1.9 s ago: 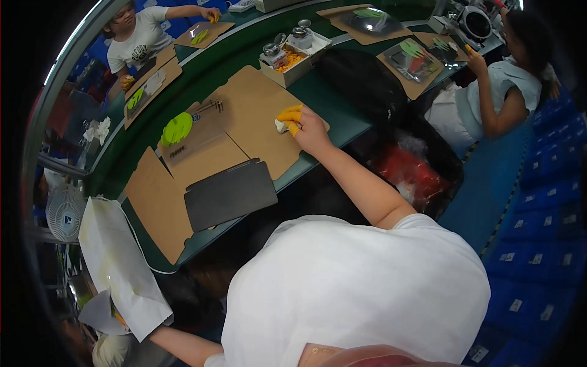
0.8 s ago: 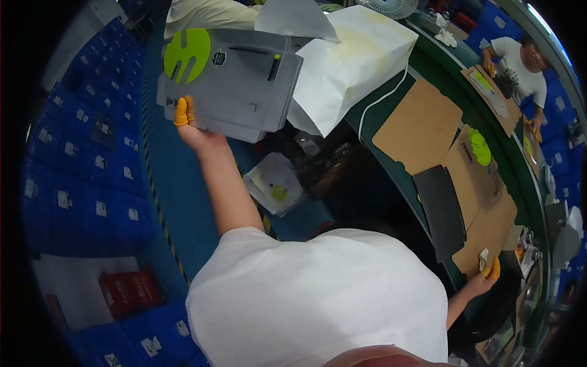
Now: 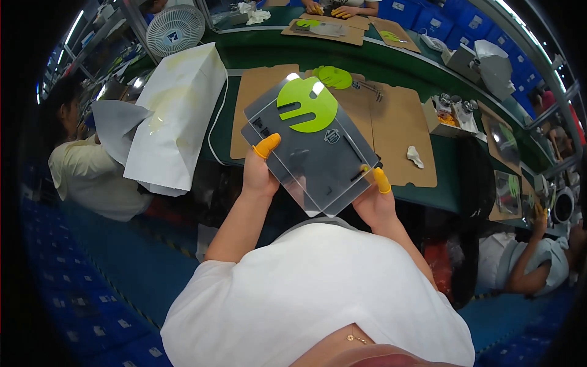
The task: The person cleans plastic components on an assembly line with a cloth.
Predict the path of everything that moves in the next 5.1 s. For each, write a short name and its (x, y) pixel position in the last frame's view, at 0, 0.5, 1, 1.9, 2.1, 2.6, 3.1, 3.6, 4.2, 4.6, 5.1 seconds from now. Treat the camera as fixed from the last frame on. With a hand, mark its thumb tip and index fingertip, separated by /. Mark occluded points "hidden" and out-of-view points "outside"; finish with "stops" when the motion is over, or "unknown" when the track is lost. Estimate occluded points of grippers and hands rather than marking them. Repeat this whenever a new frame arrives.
stack of clear plastic sheets with green logos: (312, 147) (322, 143) (335, 155) (351, 83) (344, 97) (346, 97) (343, 135) (347, 161) (356, 163) (350, 157) (341, 158)
left hand: (267, 136)/(278, 124) (284, 125)/(295, 118) (282, 127)/(287, 119) (307, 90)/(303, 73) (307, 104)/(302, 87) (314, 100)/(305, 86) (297, 97)/(302, 97) (296, 111)/(309, 114) (301, 138)/(309, 128) (298, 135)/(303, 121) (286, 125)/(295, 120)
right hand: (378, 170)/(358, 160) (369, 168)/(366, 154) (386, 155)/(380, 147) (397, 97)/(402, 85) (380, 113)/(388, 99) (376, 112)/(387, 99) (400, 120)/(394, 117) (409, 162)/(404, 155) (417, 177)/(411, 169) (409, 171)/(404, 161) (397, 176)/(397, 165)

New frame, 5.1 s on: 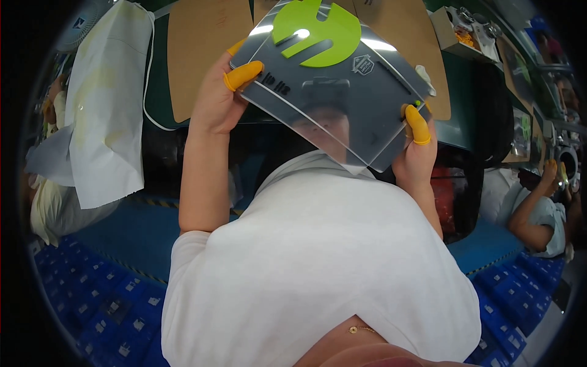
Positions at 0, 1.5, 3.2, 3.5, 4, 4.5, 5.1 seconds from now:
stack of clear plastic sheets with green logos: (330, 81) (194, 74) (201, 59) stops
single clear plastic sheet with green logo: hidden hidden hidden hidden (194, 50) (265, 25) (352, 82)
left hand: (239, 54)/(253, 42) (160, 32)/(162, 23) (190, 10)/(194, 8) (193, 13)/(196, 12) (162, 2)/(165, 0) unknown
right hand: (413, 112)/(413, 94) (263, 110)/(258, 95) (276, 128)/(260, 119) (276, 131)/(261, 122) (280, 123)/(265, 116) (340, 69)/(319, 37) (436, 102)/(414, 82)

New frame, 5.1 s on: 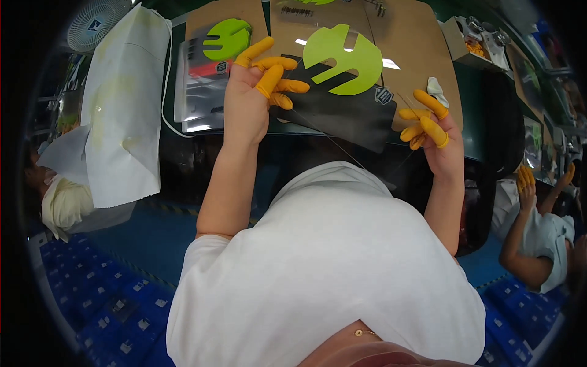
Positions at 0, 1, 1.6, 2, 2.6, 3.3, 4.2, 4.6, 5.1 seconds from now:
white cleaning cloth: (437, 91) (437, 91) (437, 91) (437, 91) (434, 89) (432, 87) (467, 25) (471, 28) (470, 33)
single clear plastic sheet with green logo: (356, 96) (372, 115) (354, 108) (353, 104) (347, 105) (316, 95) (324, 99) (323, 96) (323, 87)
left hand: (275, 65)/(272, 45) (317, 145)/(337, 145) (296, 135)/(316, 134) (299, 138)/(314, 131) (302, 151)/(315, 129) (272, 142)/(284, 126) (288, 145)/(300, 134) (296, 143)/(308, 129) (303, 138)/(313, 118)
right hand: (439, 114)/(418, 94) (437, 114)/(431, 95) (438, 100)/(429, 84) (440, 97)/(430, 82) (437, 90)/(425, 76) (432, 99)/(441, 89) (473, 35)/(477, 31) stops

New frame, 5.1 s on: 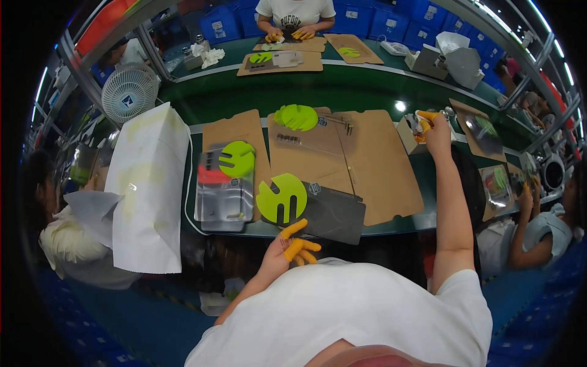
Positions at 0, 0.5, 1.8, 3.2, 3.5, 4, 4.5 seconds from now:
white cleaning cloth: (420, 122) (413, 173) (437, 183) (422, 194) (415, 192) (420, 191) (319, 228)
single clear plastic sheet with green logo: (310, 200) (327, 198) (266, 155) (322, 190) (322, 191) (324, 199) (326, 210)
left hand: (298, 240)/(304, 224) (310, 241)/(318, 227) (249, 209)/(252, 190) (309, 237)/(317, 225) (310, 237)/(318, 225) (311, 242)/(322, 235) (318, 249)/(324, 243)
right hand: (425, 123)/(424, 118) (418, 170)/(416, 162) (445, 185)/(444, 173) (430, 194)/(429, 183) (425, 194)/(424, 182) (428, 191)/(427, 180) (337, 236)/(328, 227)

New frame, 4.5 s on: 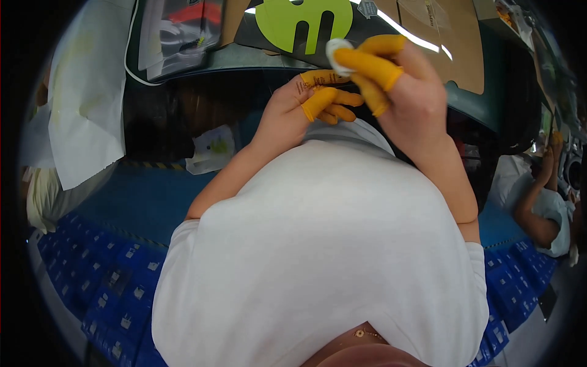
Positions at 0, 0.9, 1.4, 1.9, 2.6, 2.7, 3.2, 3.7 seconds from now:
white cleaning cloth: (338, 55) (451, 33) (288, 57) (479, 47) (453, 49) (470, 60) (447, 54) (325, 71)
single clear plastic sheet with green logo: (353, 32) (334, 32) (344, 35) (338, 28) (321, 15) (327, 15) (326, 19) (337, 24)
left hand: (329, 92)/(340, 83) (302, 96)/(312, 85) (307, 93)/(311, 73) (302, 85)/(315, 70) (308, 92)/(292, 42) (308, 91)/(292, 42) (309, 90)/(297, 43) (320, 92)/(306, 47)
right hand: (369, 76)/(359, 57) (459, 41)/(458, 25) (316, 83)/(309, 67) (484, 51)/(487, 39) (461, 58)/(462, 46) (474, 66)/(477, 54) (448, 66)/(451, 54) (362, 77)/(357, 70)

